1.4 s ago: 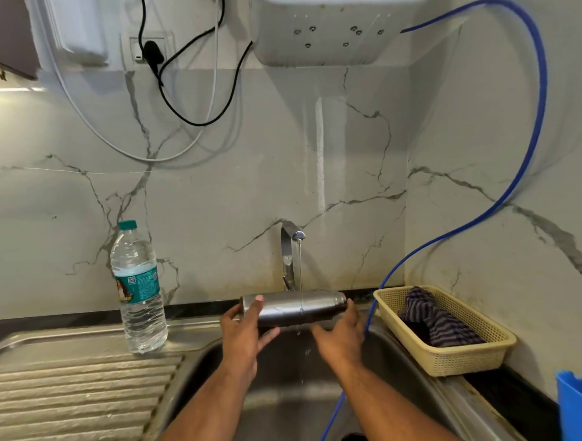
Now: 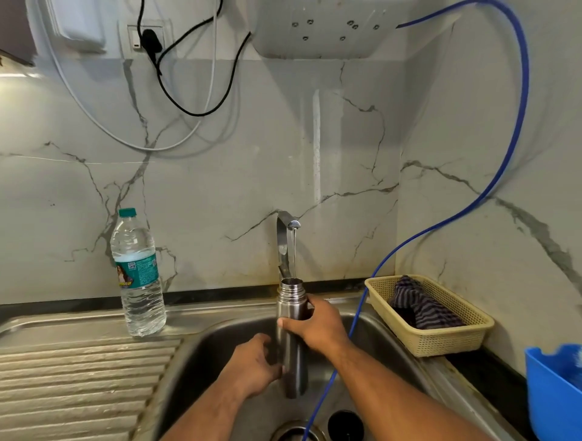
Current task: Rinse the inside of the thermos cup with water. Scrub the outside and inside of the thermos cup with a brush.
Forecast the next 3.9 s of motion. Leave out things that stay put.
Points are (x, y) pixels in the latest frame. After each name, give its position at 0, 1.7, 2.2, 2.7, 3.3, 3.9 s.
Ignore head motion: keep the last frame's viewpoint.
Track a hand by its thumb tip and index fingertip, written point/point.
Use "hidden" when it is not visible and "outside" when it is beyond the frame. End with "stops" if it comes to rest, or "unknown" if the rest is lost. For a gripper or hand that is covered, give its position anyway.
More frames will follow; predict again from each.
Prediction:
stainless steel thermos: (292, 338) (298, 342) (317, 356) (314, 360) (267, 330) (251, 304)
blue bottle brush: hidden hidden hidden outside (339, 256) (306, 304)
left hand: (286, 367)/(270, 335) (317, 323)/(282, 288) (342, 350)/(309, 295) (342, 353)/(309, 292) (293, 310)/(251, 262) (234, 284)/(216, 282)

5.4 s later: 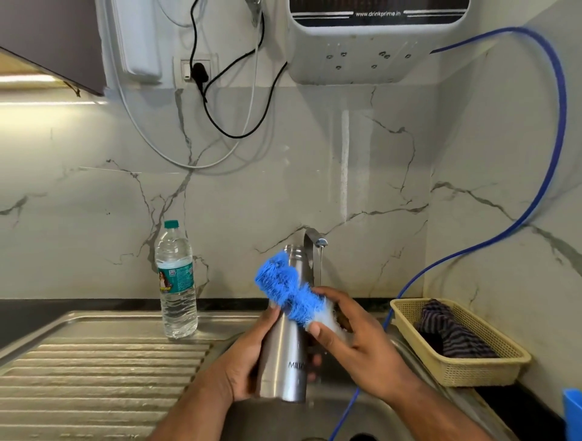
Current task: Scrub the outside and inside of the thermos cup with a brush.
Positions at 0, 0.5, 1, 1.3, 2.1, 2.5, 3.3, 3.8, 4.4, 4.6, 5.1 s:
stainless steel thermos: (286, 332) (270, 344) (277, 363) (279, 364) (281, 371) (281, 364) (282, 362) (275, 367) (267, 360) (275, 361) (276, 354)
blue bottle brush: (327, 320) (331, 353) (333, 348) (341, 332) (342, 326) (348, 322) (348, 323) (344, 336) (338, 350) (338, 364) (340, 382)
left hand: (293, 308)/(316, 327) (258, 310)/(285, 332) (274, 320)/(294, 340) (278, 319)/(301, 350) (283, 319)/(302, 350) (278, 312)/(296, 344) (279, 321)/(300, 344) (272, 321)/(297, 344) (255, 310)/(282, 333) (262, 322)/(283, 343) (273, 315)/(290, 333)
right hand: (313, 325)/(313, 290) (318, 362)/(300, 323) (321, 356)/(303, 318) (328, 343)/(315, 305) (323, 335)/(317, 293) (332, 334)/(325, 292) (329, 327)/(327, 286) (324, 347)/(314, 305) (322, 363)/(305, 320) (323, 380)/(301, 336) (328, 402)/(300, 357)

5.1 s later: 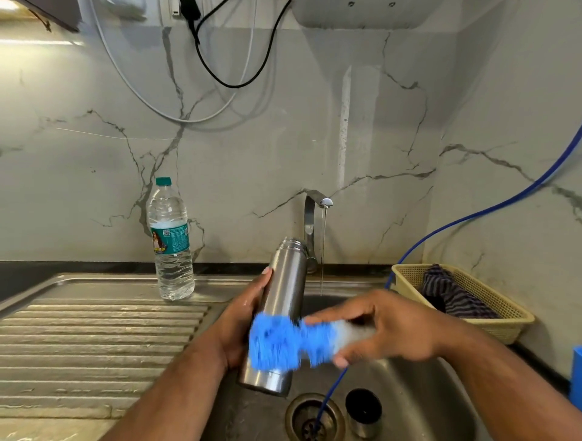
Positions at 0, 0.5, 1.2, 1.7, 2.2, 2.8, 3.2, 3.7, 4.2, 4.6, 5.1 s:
stainless steel thermos: (278, 314) (284, 318) (284, 325) (284, 326) (284, 336) (282, 324) (273, 316) (266, 314) (267, 318) (273, 319) (271, 328)
blue bottle brush: (347, 339) (350, 349) (354, 286) (357, 277) (362, 279) (352, 285) (342, 322) (344, 310) (340, 310) (341, 343) (342, 306)
left hand: (276, 274)/(292, 293) (269, 279)/(290, 298) (281, 273)/(305, 300) (277, 277)/(304, 305) (282, 280)/(308, 310) (273, 274)/(294, 303) (260, 267)/(285, 294) (246, 266)/(281, 289) (249, 269)/(278, 292) (257, 274)/(277, 300) (277, 273)/(288, 304)
right hand: (335, 359)/(305, 315) (338, 369)/(304, 326) (332, 294)/(328, 251) (337, 285)/(335, 245) (341, 291)/(333, 248) (330, 303)/(321, 257) (330, 342)/(308, 296) (329, 331)/(312, 283) (321, 331)/(305, 285) (329, 362)/(300, 316) (319, 321)/(306, 274)

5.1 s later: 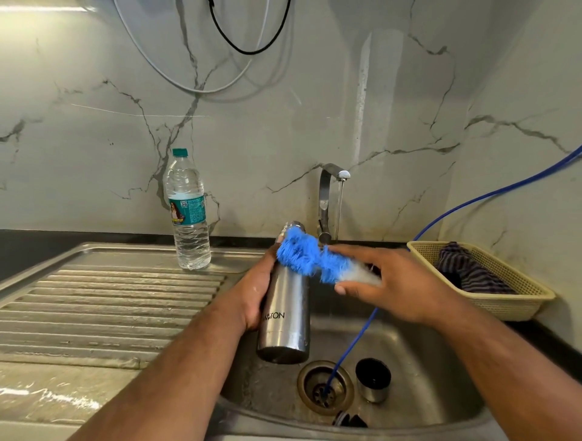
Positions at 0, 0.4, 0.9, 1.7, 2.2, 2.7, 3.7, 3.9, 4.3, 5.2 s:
stainless steel thermos: (286, 296) (295, 299) (292, 309) (295, 296) (292, 296) (293, 293) (293, 291) (287, 291) (291, 302) (292, 293)
blue bottle brush: (358, 275) (370, 258) (364, 264) (359, 275) (353, 289) (356, 297) (355, 322) (364, 269) (359, 291) (352, 308)
left hand: (293, 243)/(303, 274) (292, 247)/(316, 281) (299, 249)/(318, 282) (296, 244)/(309, 275) (290, 243)/(310, 272) (287, 248)/(302, 270) (285, 252)/(299, 276) (289, 243)/(308, 277) (297, 249)/(310, 277) (291, 246)/(302, 277)
right hand: (335, 288)/(323, 243) (347, 262)/(348, 221) (344, 278)/(336, 238) (340, 291)/(328, 247) (336, 308)/(318, 264) (340, 316)/(319, 275) (346, 342)/(314, 300) (344, 279)/(335, 244) (343, 305)/(324, 268) (338, 326)/(313, 286)

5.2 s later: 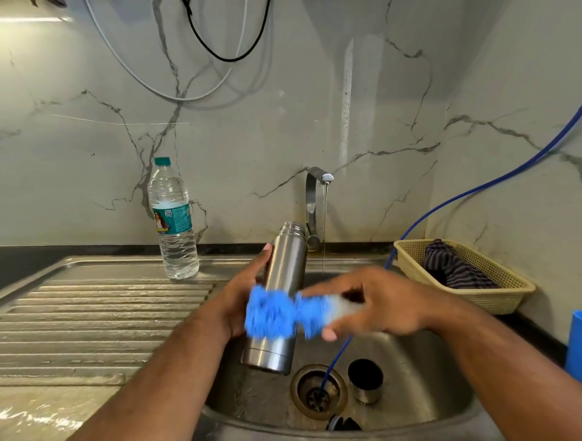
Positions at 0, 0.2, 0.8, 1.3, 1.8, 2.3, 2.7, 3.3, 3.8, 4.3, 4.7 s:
stainless steel thermos: (280, 298) (280, 305) (280, 305) (289, 308) (295, 314) (282, 286) (274, 283) (268, 283) (272, 278) (289, 296) (293, 292)
blue bottle brush: (338, 311) (351, 265) (347, 279) (353, 273) (347, 296) (353, 261) (361, 271) (369, 286) (352, 296) (375, 241) (381, 236)
left hand: (277, 251)/(290, 281) (282, 245)/(304, 279) (289, 249)/(300, 282) (284, 247)/(301, 279) (286, 264)/(301, 283) (269, 256)/(283, 276) (261, 262)/(275, 279) (263, 267)/(272, 278) (265, 264)/(283, 280) (322, 272)/(297, 254) (322, 267)/(301, 246)
right hand: (324, 330)/(299, 291) (326, 273)/(327, 232) (328, 295)/(316, 257) (331, 284)/(325, 246) (330, 310)/(313, 271) (334, 280)/(325, 235) (344, 292)/(326, 249) (352, 307)/(328, 269) (338, 320)/(314, 278) (351, 252)/(347, 207) (361, 247)/(354, 205)

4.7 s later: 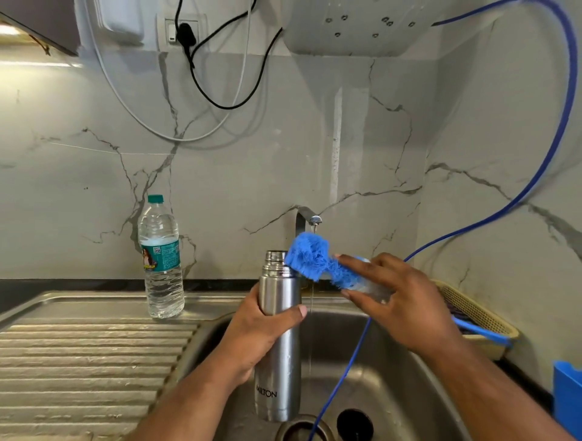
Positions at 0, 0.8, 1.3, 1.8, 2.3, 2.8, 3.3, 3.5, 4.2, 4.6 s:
stainless steel thermos: (279, 338) (285, 340) (308, 350) (287, 359) (296, 360) (284, 360) (288, 358) (308, 366) (304, 367) (312, 363)
blue bottle brush: (366, 283) (366, 278) (366, 276) (383, 280) (378, 287) (384, 287) (386, 282) (363, 286) (349, 281) (371, 272)
left hand: (309, 312)/(288, 288) (315, 316)/(297, 290) (315, 317)/(315, 290) (315, 324)/(304, 304) (307, 308)/(316, 298) (306, 314)/(304, 301) (307, 305)/(304, 296) (314, 321)/(320, 298) (326, 311)/(316, 295) (313, 311)/(320, 299)
right hand: (346, 293)/(340, 251) (346, 290)/(337, 256) (345, 286)/(339, 249) (363, 290)/(352, 260) (356, 294)/(347, 264) (361, 291)/(350, 265) (364, 288)/(354, 257) (342, 294)/(335, 253) (333, 292)/(324, 250) (352, 281)/(343, 242)

